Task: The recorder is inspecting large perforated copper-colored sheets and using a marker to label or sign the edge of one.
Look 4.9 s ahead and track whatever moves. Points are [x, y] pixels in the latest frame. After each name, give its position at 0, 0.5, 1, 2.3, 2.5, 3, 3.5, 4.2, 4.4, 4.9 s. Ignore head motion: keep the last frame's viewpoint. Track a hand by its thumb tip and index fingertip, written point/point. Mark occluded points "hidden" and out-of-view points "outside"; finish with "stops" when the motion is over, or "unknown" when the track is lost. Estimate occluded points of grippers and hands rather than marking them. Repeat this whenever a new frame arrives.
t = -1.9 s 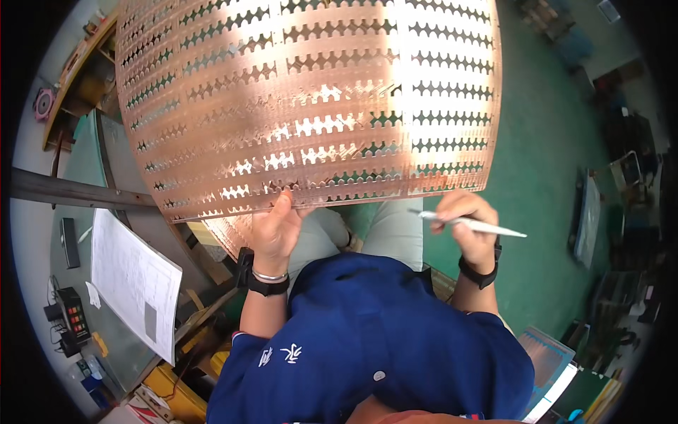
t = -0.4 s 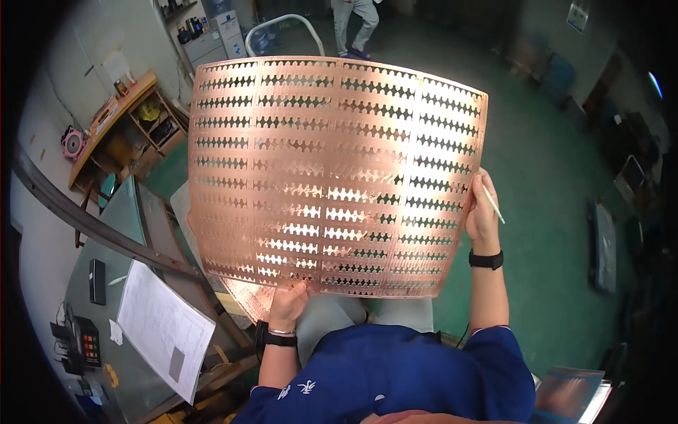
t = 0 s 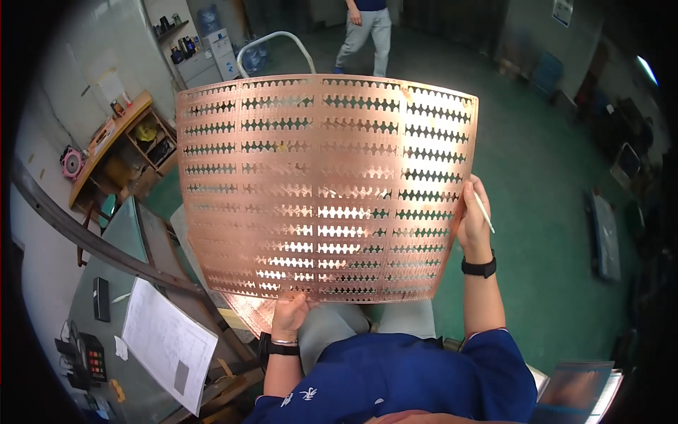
perforated copper sheet: [320, 185] [336, 182] [383, 173] [380, 218] [381, 218] [381, 230] [378, 230] [364, 208] [365, 204] [373, 201]
white pen-like marker: [483, 211] [489, 217] [528, 219] [522, 225] [521, 226] [521, 224] [516, 216] [521, 222] [518, 223] [514, 224]
left hand: [300, 296]/[308, 288] [306, 284]/[312, 269] [267, 258]/[280, 253] [265, 255]/[254, 229] [267, 252]/[253, 227] [261, 252]/[246, 230] [252, 257]/[235, 236] [249, 260]/[231, 238] [247, 262]/[230, 240] [256, 261]/[232, 234]
right hand: [471, 183]/[460, 175] [480, 187]/[472, 181] [523, 187]/[515, 183] [506, 189]/[492, 176] [513, 186]/[496, 171] [511, 184]/[485, 173] [502, 191]/[479, 189] [500, 204]/[489, 198] stops

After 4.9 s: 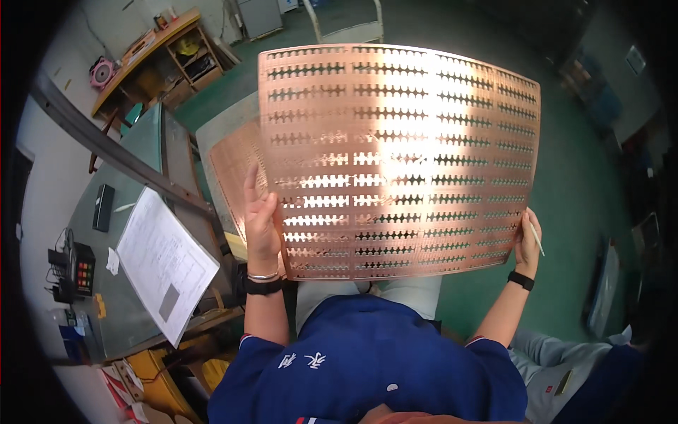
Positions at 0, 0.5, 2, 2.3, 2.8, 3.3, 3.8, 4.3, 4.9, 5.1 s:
perforated copper sheet: [413, 164] [410, 171] [416, 175] [412, 168] [414, 166] [410, 180] [463, 152] [440, 110] [396, 106] [396, 106]
white pen-like marker: [536, 237] [534, 238] [526, 245] [529, 250] [532, 250] [521, 254] [518, 260] [477, 228] [434, 196] [444, 202]
left hand: [275, 195]/[256, 161] [291, 187]/[282, 156] [284, 192]/[280, 172] [271, 189]/[266, 169] [267, 189]/[260, 169] [278, 183]/[274, 165] [274, 197]/[267, 182] [293, 221]/[282, 202] [294, 218]/[282, 199] [282, 219]/[269, 199]
right hand: [526, 213]/[521, 205] [525, 215]/[520, 208] [517, 224]/[512, 218] [521, 228]/[516, 220] [524, 228]/[515, 219] [511, 236]/[504, 223] [513, 239]/[512, 228] [471, 158]/[472, 154] [440, 192]/[439, 188] [437, 194]/[436, 187]

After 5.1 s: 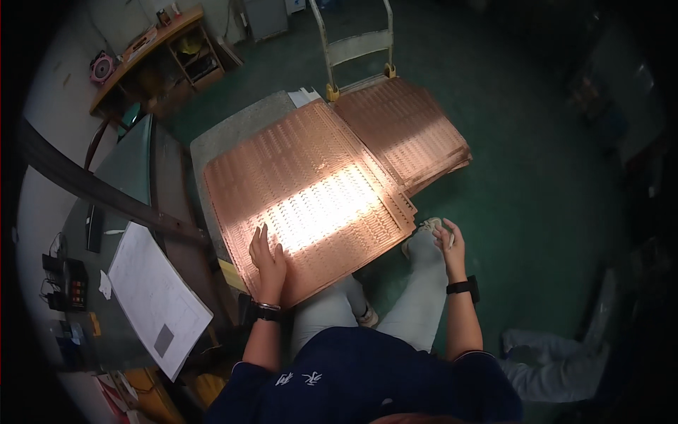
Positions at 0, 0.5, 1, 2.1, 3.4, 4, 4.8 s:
perforated copper sheet: [305, 199] [305, 203] [306, 206] [305, 207] [359, 206] [408, 197] [417, 212]
white pen-like marker: [450, 237] [405, 250] [398, 257] [389, 267] hidden [512, 292] [517, 302]
left hand: [279, 249]/[265, 228] [256, 270]/[239, 255] [250, 264]/[235, 254] [240, 260]/[229, 251] [345, 285]/[348, 277] [306, 271]/[301, 238] [319, 280]/[316, 244]
right hand: [444, 229]/[443, 220] [404, 246]/[400, 233] [401, 252]/[394, 240] [393, 264]/[385, 249] [431, 251]/[424, 237] [507, 268]/[505, 256] [513, 282]/[511, 269]

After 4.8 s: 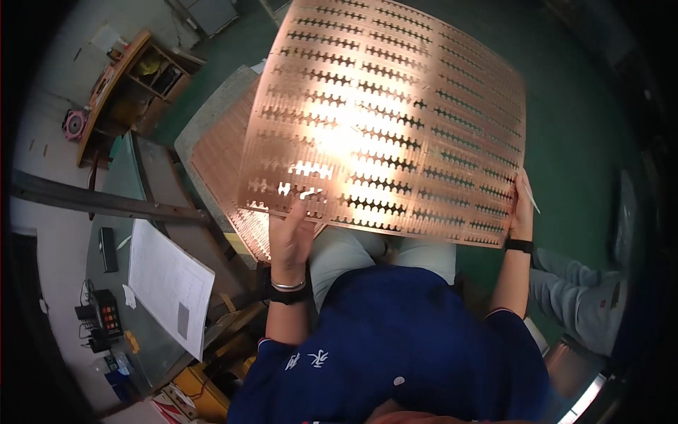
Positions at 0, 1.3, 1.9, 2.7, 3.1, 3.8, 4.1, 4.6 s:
perforated copper sheet: [392, 122] [410, 128] [420, 132] [407, 113] [406, 112] [399, 114] stops
white pen-like marker: [532, 198] [544, 207] [544, 206] [546, 210] [546, 211] [548, 201] [549, 191] [549, 188]
left hand: [301, 205]/[293, 174] [278, 193]/[276, 169] [272, 194]/[272, 172] [226, 151]/[224, 141] [241, 146]/[250, 147] [238, 167]/[247, 172] [240, 168]/[250, 178] [246, 165]/[252, 176]
right hand: [520, 176]/[514, 164] [532, 174]/[522, 156] [534, 173]/[524, 154] [538, 180]/[530, 159] [538, 182]/[527, 161] [541, 170]/[529, 164] [541, 162]/[535, 151] [541, 163]/[538, 151]

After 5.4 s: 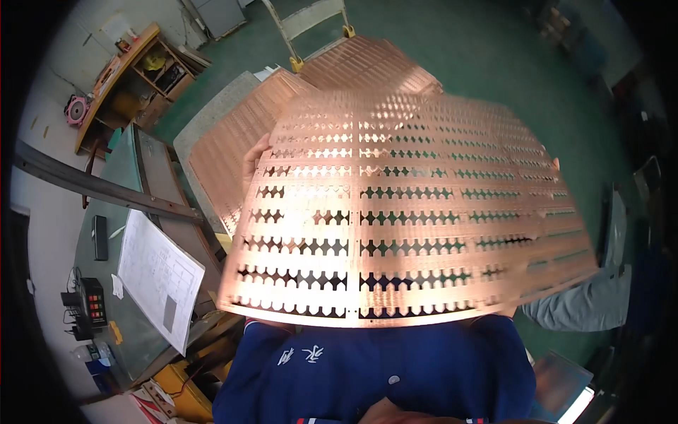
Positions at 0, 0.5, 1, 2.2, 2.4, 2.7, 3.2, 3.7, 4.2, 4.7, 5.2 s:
perforated copper sheet: [408, 191] [415, 172] [429, 183] [423, 150] [429, 146] [427, 142] [423, 135] [433, 148] [432, 77] [375, 73] [375, 73]
perforated copper sheet: [233, 154] [233, 154] [233, 154] [233, 154] [233, 154] [233, 154] [233, 154] [233, 154] [233, 154] [233, 154] [274, 158]
white pen-like marker: hidden hidden hidden [570, 211] [569, 214] [565, 215] [566, 210] [539, 239] [479, 139] hidden hidden
left hand: [268, 157]/[267, 144] [270, 164]/[284, 145] [277, 167]/[285, 150] [260, 176]/[257, 158] [258, 176]/[255, 158] [253, 185]/[248, 165] [274, 185]/[273, 163] [316, 147]/[314, 134] [284, 208]/[282, 200] [261, 242]/[253, 233] [251, 249]/[244, 246]
right hand: [546, 159]/[541, 141] [529, 170]/[519, 152] [539, 175]/[526, 157] [564, 186]/[560, 162] [558, 190]/[557, 170] [553, 190]/[555, 171] [564, 190]/[561, 170] [530, 222]/[529, 214] [472, 124]/[468, 118] [427, 137]/[428, 136] [427, 174]/[423, 167]

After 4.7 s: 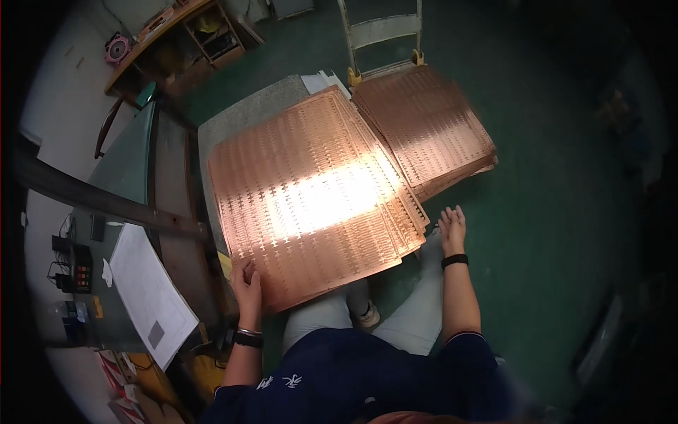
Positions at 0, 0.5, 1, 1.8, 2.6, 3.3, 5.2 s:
perforated copper sheet: [309, 196] [288, 215] [314, 223] [434, 188] [427, 242] [428, 223] [415, 276]
white pen-like marker: hidden hidden hidden [522, 317] [538, 341] [536, 342] hidden
left hand: [255, 272]/[250, 260] [244, 274]/[239, 266] [296, 297]/[298, 288] [277, 308]/[292, 293] [276, 211]/[275, 205] [259, 220]/[257, 217] [267, 243]/[263, 223]
right hand: [455, 210]/[456, 206] [440, 261]/[439, 249] [415, 280]/[407, 268] [523, 292]/[521, 272] [542, 314]/[544, 294] [538, 316]/[540, 294] [572, 317]/[574, 293]

